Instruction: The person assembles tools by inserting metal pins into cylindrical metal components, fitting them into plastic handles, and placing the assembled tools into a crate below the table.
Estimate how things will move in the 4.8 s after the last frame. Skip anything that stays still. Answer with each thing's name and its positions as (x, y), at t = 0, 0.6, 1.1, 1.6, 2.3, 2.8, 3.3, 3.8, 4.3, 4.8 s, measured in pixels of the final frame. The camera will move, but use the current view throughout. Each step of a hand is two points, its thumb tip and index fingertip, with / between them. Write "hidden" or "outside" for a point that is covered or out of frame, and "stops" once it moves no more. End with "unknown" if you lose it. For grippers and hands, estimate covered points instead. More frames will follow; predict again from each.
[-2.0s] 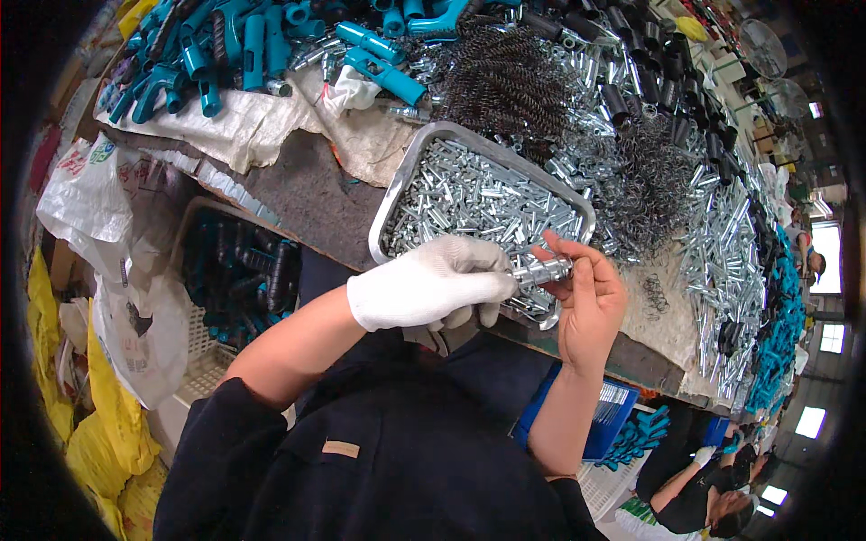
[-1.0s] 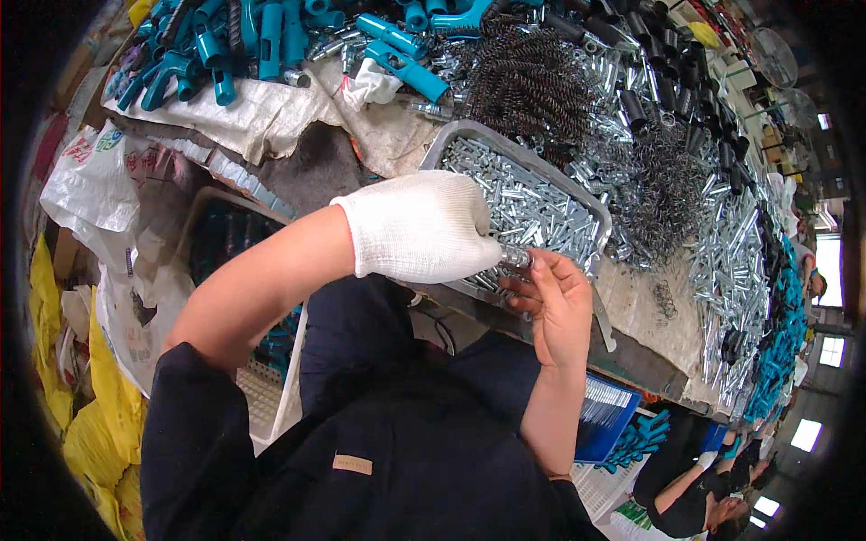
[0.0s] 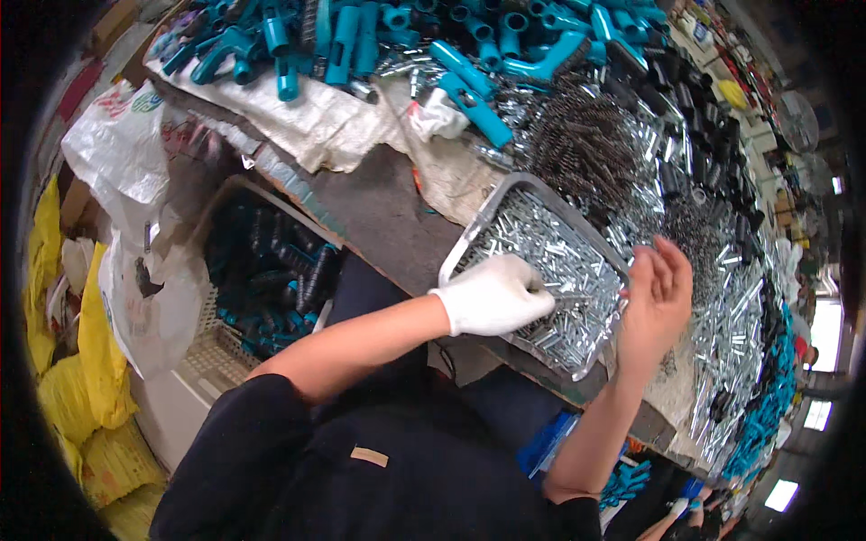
cylindrical metal component: (570, 300) (573, 312) (575, 323) (572, 363) (558, 357) (561, 293) (566, 292) (562, 328) (557, 361) (551, 389)
teal slotted plastic tube: (476, 111) (508, 86) (635, 356) (605, 371) (569, 354) (553, 293) (556, 290) (569, 310) (620, 334) (600, 325)
left hand: (544, 300)/(533, 302) (553, 287)/(524, 294) (554, 319)/(535, 329) (552, 355)/(532, 360) (552, 347)/(539, 351) (541, 314)/(538, 299) (543, 309)/(541, 295) (555, 333)/(554, 292) (591, 341)/(587, 318) (535, 246)/(526, 240)
right hand: (636, 257)/(648, 240) (501, 120)/(525, 103) (654, 356)/(666, 343) (632, 368)/(630, 355) (585, 346)/(568, 345) (568, 322)/(574, 311) (579, 315)/(581, 308) (578, 317)/(588, 312) (630, 344)/(619, 314) (618, 336)/(598, 304)

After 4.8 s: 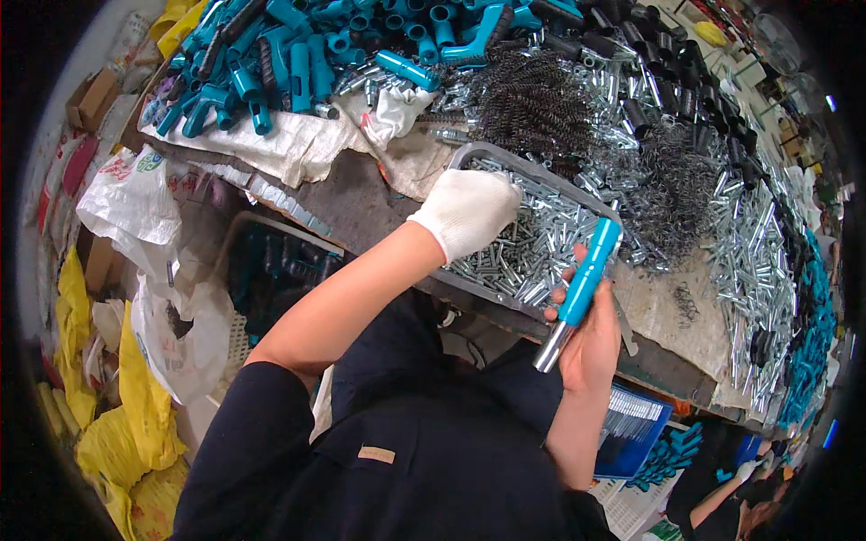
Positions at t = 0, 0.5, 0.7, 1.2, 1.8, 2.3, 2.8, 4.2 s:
cylindrical metal component: (552, 348) (544, 354) (546, 353) (542, 347) (539, 349) (536, 352) (552, 353) (571, 376)
teal slotted plastic tube: (589, 272) (571, 271) (565, 272) (562, 268) (567, 270) (575, 272) (573, 278) (594, 299)
left hand: (507, 209)/(499, 206) (508, 234)/(507, 225) (510, 230)/(505, 222) (528, 226)/(518, 219) (576, 274)/(560, 269) (583, 266)/(566, 268) (510, 230)/(504, 225) (585, 303)/(574, 301)
right hand: (610, 280)/(584, 253) (593, 278)/(566, 254) (586, 278)/(561, 252) (577, 275)/(566, 249) (579, 285)/(573, 248) (586, 288)/(579, 252) (587, 281)/(571, 255) (618, 299)/(575, 264)

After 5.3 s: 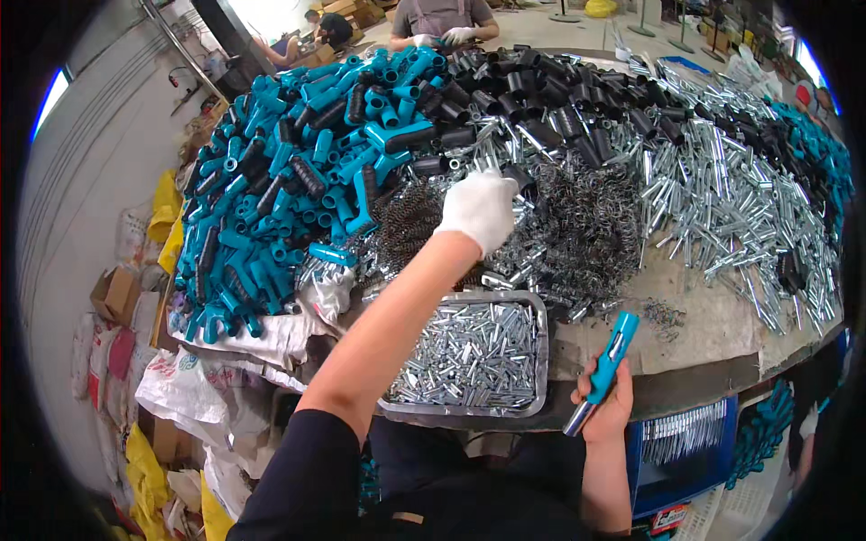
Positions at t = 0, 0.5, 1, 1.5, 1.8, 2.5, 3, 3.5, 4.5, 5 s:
cylindrical metal component: (578, 418) (574, 420) (543, 446) (526, 454) hidden hidden hidden hidden hidden hidden
teal slotted plastic tube: (612, 357) (602, 356) (531, 383) (507, 393) (501, 382) (509, 398) (508, 395) (487, 402) (496, 401) (495, 427)
black ribbed sleeve: (516, 177) (516, 183) (472, 321) (466, 315) (474, 312) (497, 358) (505, 358) (478, 371) (492, 366) (490, 381)
teal pistol handle with black grip: (364, 204) (364, 204) (364, 204) (364, 204) (364, 204) (364, 204) (364, 204) (364, 204) (400, 254) (469, 279)
left hand: (505, 202)/(510, 198) (496, 191)/(492, 192) (444, 297)/(459, 299) (446, 311)/(449, 313) (475, 335)/(467, 310) (476, 370)/(463, 325) (377, 276)/(374, 272) (445, 344)/(448, 334) (394, 231)/(380, 180) (470, 306)/(444, 254)
right hand: (629, 358)/(601, 353) (615, 357)/(592, 353) (541, 386)/(519, 384) (512, 397)/(495, 398) (493, 394)/(489, 392) (503, 365)/(493, 366) (502, 363)/(500, 368) (471, 378)/(477, 367) (487, 373)/(486, 366) (481, 393)/(489, 377)

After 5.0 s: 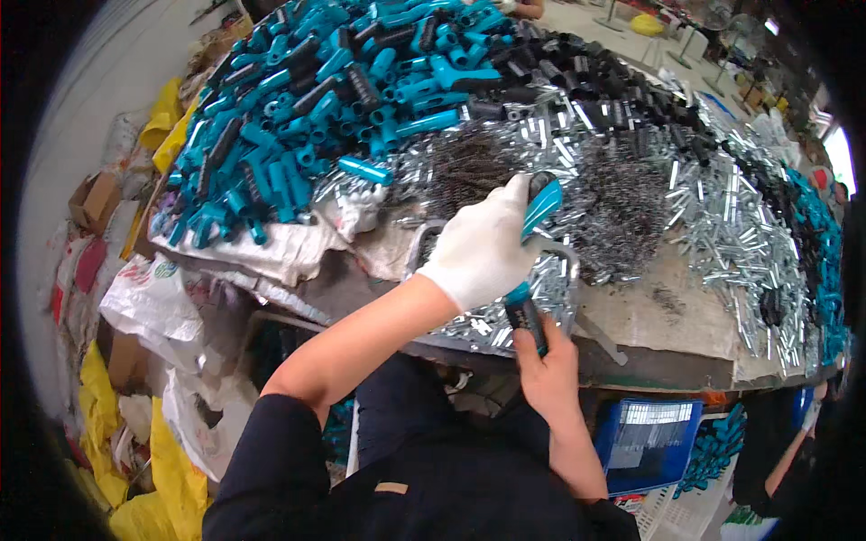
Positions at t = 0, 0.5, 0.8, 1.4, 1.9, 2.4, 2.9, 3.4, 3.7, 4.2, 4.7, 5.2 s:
cylindrical metal component: hidden hidden hidden hidden hidden hidden (585, 368) (570, 334) (572, 338) (583, 336) (585, 335) (580, 344)
teal slotted plastic tube: (523, 369) (521, 396) (564, 384) (539, 407) (582, 373) (538, 382) (627, 335) (609, 349) (609, 353) (618, 356) stops
black ribbed sleeve: (525, 322) (508, 367) (559, 342) (535, 366) (581, 332) (528, 346) (665, 305) (641, 365) (640, 369) (644, 372) stops
teal pistol handle with black grip: (537, 214) (496, 274) (545, 248) (508, 282) (567, 276) (511, 207) (717, 268) (669, 391) (669, 395) (667, 401) (666, 409) (666, 412)
short metal adapter fitting: hidden hidden hidden hidden hidden hidden hidden (462, 244) (512, 340) (526, 337) (523, 346) (525, 348)
left hand: (534, 239)/(515, 186) (493, 198)/(558, 238) (494, 183)/(534, 200) (526, 204)/(548, 218) (549, 253)/(561, 231) (578, 239)/(577, 275) (418, 215)/(420, 208) (459, 260)/(452, 250) (508, 354)/(504, 336) (518, 362)/(520, 336) (524, 351)/(539, 324) (517, 348)/(528, 309)
right hand: (517, 332)/(521, 320) (529, 363)/(485, 368) (564, 349)/(524, 340) (521, 376)/(497, 374) (588, 344)/(555, 347) (517, 387)/(508, 385) (630, 324)/(601, 322) (591, 340)/(575, 317) (581, 347)/(578, 329) (598, 345)/(587, 324) (598, 343)/(581, 325) (593, 345)/(578, 328)

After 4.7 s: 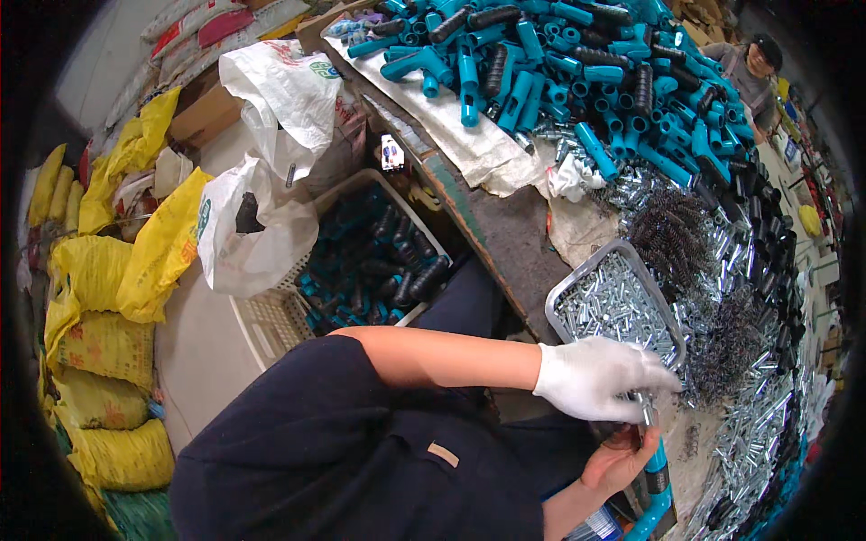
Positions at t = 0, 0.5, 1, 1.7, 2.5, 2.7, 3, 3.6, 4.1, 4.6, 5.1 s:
cylindrical metal component: (649, 419) (641, 423) (624, 416) (560, 459) hidden hidden hidden hidden hidden hidden hidden
teal slotted plastic tube: (655, 454) (651, 455) (644, 452) (586, 489) hidden hidden hidden hidden hidden hidden hidden
black ribbed sleeve: (658, 480) (656, 480) (657, 479) (617, 518) (518, 375) (514, 374) (515, 373) hidden hidden hidden hidden
teal pistol handle with black grip: (655, 514) (652, 516) (658, 518) outside (531, 400) (520, 394) (523, 393) hidden hidden hidden hidden
short metal adapter fitting: (644, 399) (636, 400) (614, 398) (544, 444) hidden hidden hidden hidden hidden hidden hidden
left hand: (648, 404)/(662, 391) (639, 397)/(655, 373) (627, 400)/(637, 374) (539, 447)/(565, 450) (534, 343)/(542, 336) (534, 343)/(541, 336) (535, 343)/(539, 336) (522, 415)/(526, 402) (540, 394)/(523, 379) (541, 383)/(529, 375) (546, 388)/(538, 380)
right hand: (655, 433)/(652, 409) (650, 431)/(647, 409) (643, 429)/(637, 411) (554, 470)/(573, 457) (521, 400)/(534, 399) (512, 396)/(531, 392) (512, 397)/(529, 394) (540, 382)/(545, 376) (510, 385)/(519, 387) (525, 366)/(527, 367) (526, 359)/(526, 376)

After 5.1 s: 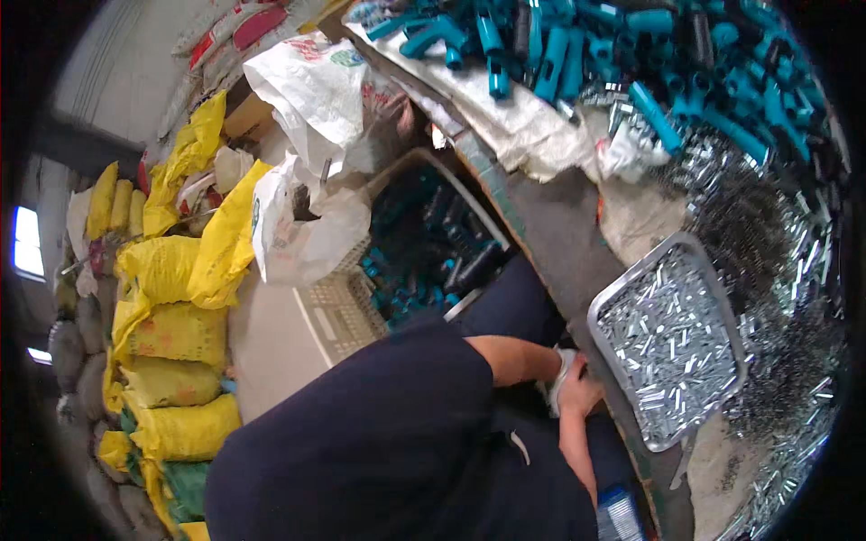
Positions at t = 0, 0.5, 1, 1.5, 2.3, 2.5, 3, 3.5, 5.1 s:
teal pistol handle with black grip: hidden hidden hidden (536, 416) (413, 155) hidden hidden hidden hidden
left hand: (602, 384)/(595, 373) (593, 405)/(591, 392) (569, 423)/(574, 406) (530, 439)/(529, 412) (389, 157)/(415, 154) (385, 182)/(416, 168) (620, 315)/(629, 307) (622, 293)/(633, 287) (637, 312)/(645, 304)
right hand: (579, 356)/(580, 372) (583, 365)/(593, 361) (607, 373)/(601, 371) (598, 367)/(588, 355) (596, 371)/(586, 365) (589, 372)/(580, 366) (673, 468)/(678, 442) (788, 408)/(784, 423) (811, 257)/(812, 262)

